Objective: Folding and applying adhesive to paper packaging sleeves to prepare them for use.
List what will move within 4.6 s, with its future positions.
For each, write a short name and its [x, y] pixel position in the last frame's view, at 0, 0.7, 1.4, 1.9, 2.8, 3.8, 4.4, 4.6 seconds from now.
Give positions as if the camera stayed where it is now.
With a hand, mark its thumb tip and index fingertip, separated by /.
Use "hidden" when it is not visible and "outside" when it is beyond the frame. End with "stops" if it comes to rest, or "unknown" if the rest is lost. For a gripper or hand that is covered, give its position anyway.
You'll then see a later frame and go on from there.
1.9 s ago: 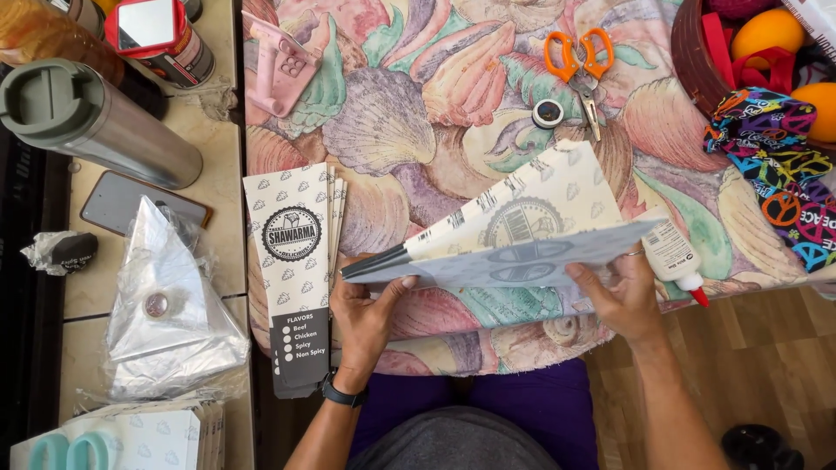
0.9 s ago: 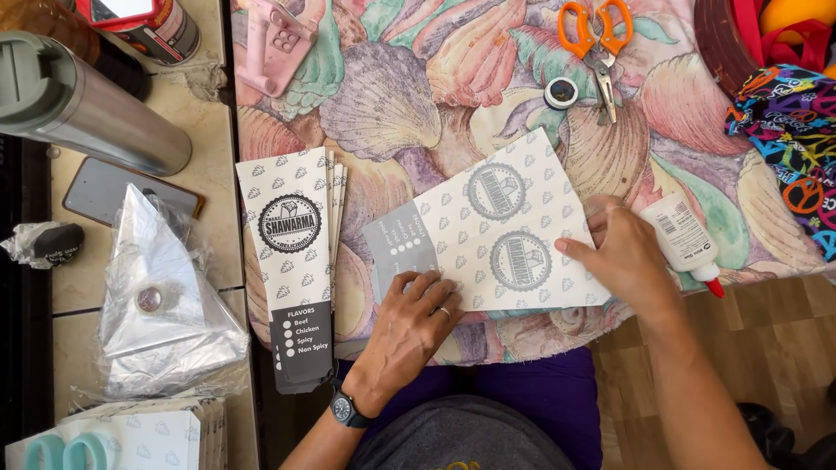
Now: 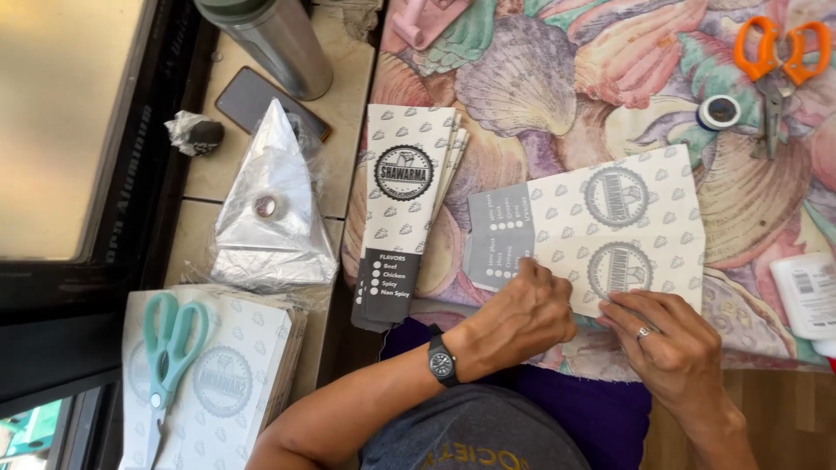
left hand: [557, 304]/[532, 313] [546, 309]/[542, 298] [544, 298]/[534, 295] [549, 292]/[542, 296] [491, 276]/[502, 267] [489, 279]/[488, 274] [494, 267]/[485, 268] [494, 265]/[485, 268]
right hand: [605, 312]/[604, 303] [614, 308]/[607, 305] [613, 307]/[607, 304] [601, 302]/[607, 304] [559, 282]/[558, 292] [560, 294]/[553, 287] [548, 282]/[556, 277] [547, 278]/[556, 277]

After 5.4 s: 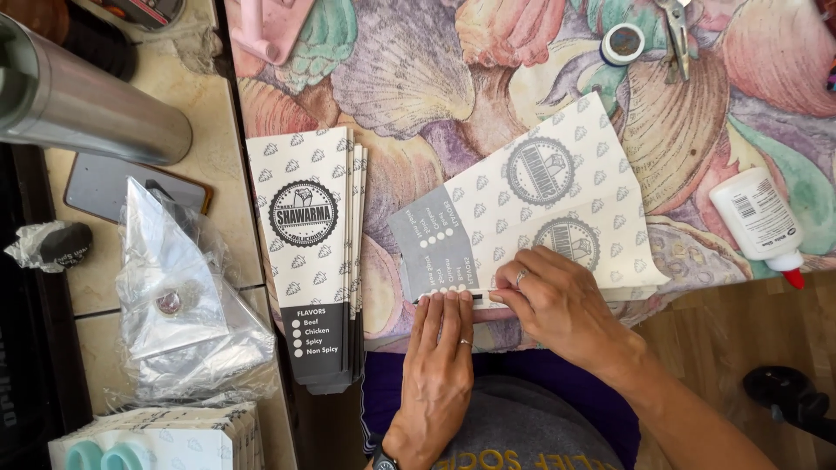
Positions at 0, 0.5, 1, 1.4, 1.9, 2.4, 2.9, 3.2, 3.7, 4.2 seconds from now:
left hand: [457, 334]/[466, 296] [494, 336]/[499, 298] [499, 331]/[516, 294] [496, 334]/[524, 296] [497, 336]/[524, 293] [502, 323]/[527, 294] [499, 319]/[527, 293] [493, 315]/[524, 292] [473, 312]/[523, 292] [475, 315]/[520, 291]
right hand: [497, 286]/[510, 290] [534, 289]/[538, 283] [536, 284]/[549, 287] [563, 287]/[571, 285] [589, 285]/[599, 287] [599, 284]/[619, 284] [614, 279]/[627, 283] [630, 284]/[638, 284] [629, 281]/[637, 277] [660, 278]/[656, 264]

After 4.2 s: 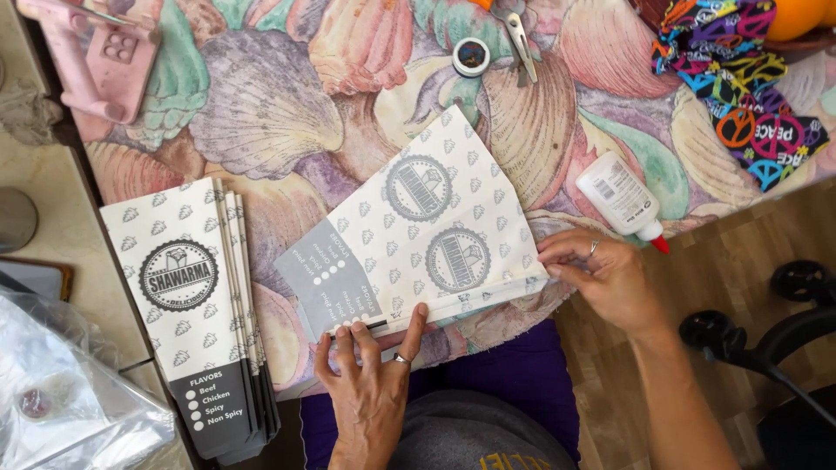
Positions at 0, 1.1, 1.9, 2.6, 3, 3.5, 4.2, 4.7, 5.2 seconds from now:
printed shawarma paper sleeve: [415, 235] [411, 243] [409, 245] [404, 251] [396, 260] [406, 249] stops
small round black and white jar: [470, 57] [512, 292] [471, 297] [385, 334] [380, 337] [394, 339] [333, 340] [324, 338] [401, 330]
left hand: [385, 341]/[419, 310] [384, 351]/[416, 313] [381, 349]/[413, 313] [396, 350]/[359, 313] [404, 358]/[381, 328] [410, 342]/[386, 330] [350, 357]/[335, 345] [346, 346]/[333, 331] [398, 347]/[385, 330]
right hand: [548, 269]/[541, 258] [502, 311]/[506, 297] [465, 317]/[465, 303] [383, 352]/[384, 311] [381, 363]/[371, 332] [426, 315]/[419, 322] [420, 319]/[415, 320] [421, 319]/[416, 321] [411, 355]/[405, 319]

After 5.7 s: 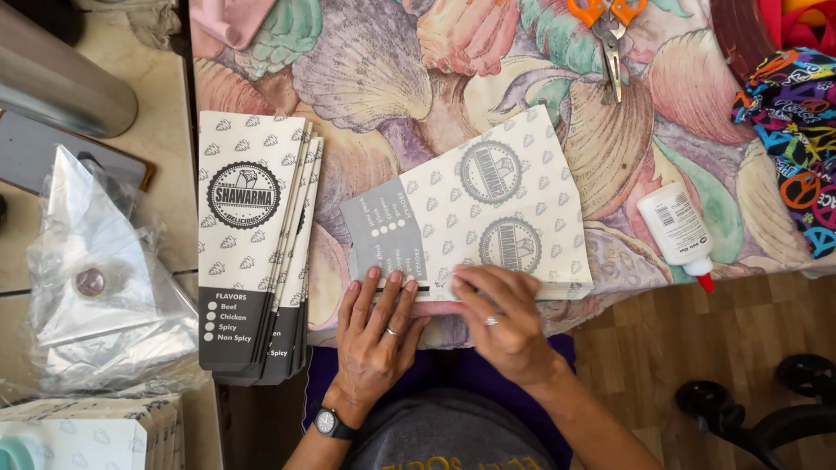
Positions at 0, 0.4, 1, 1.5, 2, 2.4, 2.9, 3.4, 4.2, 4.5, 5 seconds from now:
printed shawarma paper sleeve: [473, 222] [472, 221] [472, 221] [469, 222] [468, 222] [470, 225] [469, 222] [467, 205] [461, 222] [465, 237] [468, 245]
small round black and white jar: [462, 287] [475, 295] [508, 286] [625, 257] stops
left hand: [426, 314]/[414, 285] [429, 316]/[415, 286] [424, 315]/[414, 287] [394, 297]/[411, 285] [384, 288]/[386, 307] [399, 276]/[406, 285] [437, 320]/[431, 300] [451, 312]/[429, 280] [443, 296]/[425, 259] [445, 293]/[425, 258] [395, 278]/[406, 261]
right hand: [448, 300]/[452, 280] [455, 312]/[462, 289] [491, 302]/[500, 282] [623, 260]/[617, 252] [492, 289]/[480, 289] [466, 294]/[476, 283] [481, 274]/[485, 281] [480, 248]/[481, 273] [457, 138]/[466, 141] [465, 244]/[463, 234] [455, 262]/[448, 258]

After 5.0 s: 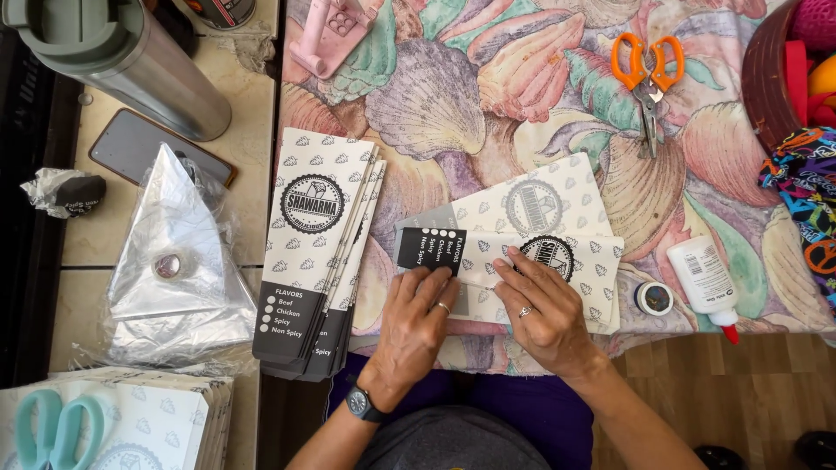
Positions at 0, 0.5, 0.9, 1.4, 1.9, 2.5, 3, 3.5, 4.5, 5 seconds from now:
small round black and white jar: [654, 299] [654, 299] [654, 299] [654, 299] [654, 299] [654, 299] [636, 291] [627, 261] [434, 242] [559, 240]
left hand: [442, 293]/[454, 278] [447, 279]/[451, 278] [447, 275]/[453, 280] [446, 274]/[458, 279] [455, 278]/[466, 282] [468, 282]/[477, 288] [512, 338]/[523, 285] [507, 331]/[517, 284] [492, 323]/[495, 308] [495, 322]/[517, 285]
right hand: [498, 284]/[493, 279] [557, 303]/[552, 302] [573, 307]/[570, 307] [574, 305]/[571, 309] [571, 299]/[574, 302] [585, 309]/[578, 311] [629, 312]/[631, 297] [612, 265]/[614, 249] [437, 250]/[438, 240] [561, 258]/[552, 235]

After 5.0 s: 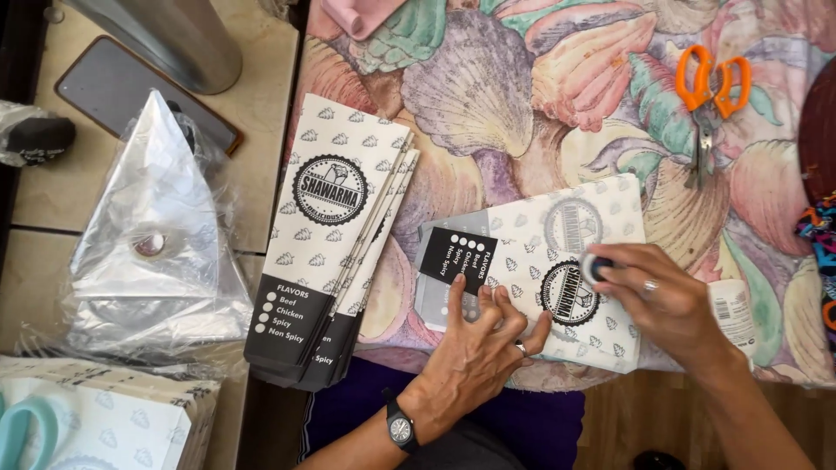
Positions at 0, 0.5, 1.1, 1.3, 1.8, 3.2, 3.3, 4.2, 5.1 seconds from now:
printed shawarma paper sleeve: [538, 290] [567, 288] [544, 296] [540, 294] [540, 309] [576, 290] [571, 290] [573, 294] [552, 298]
small round black and white jar: [596, 268] [426, 246] [642, 279] [650, 285] [487, 261] [442, 254] [433, 256] [441, 254] [667, 268]
left hand: [514, 345]/[548, 312] [513, 354]/[540, 329] [528, 361]/[552, 317] [526, 357]/[550, 316] [529, 364]/[549, 322] [526, 361]/[528, 333] [525, 358]/[535, 331] [525, 360]/[541, 324] [524, 293]/[579, 310]
right hand: [599, 289]/[597, 265] [422, 266]/[415, 240] [639, 302]/[648, 288] [647, 305]/[657, 294] [485, 274]/[478, 259] [438, 263]/[434, 252] [430, 266]/[436, 259] [440, 263]/[447, 254] [659, 269]/[666, 260]

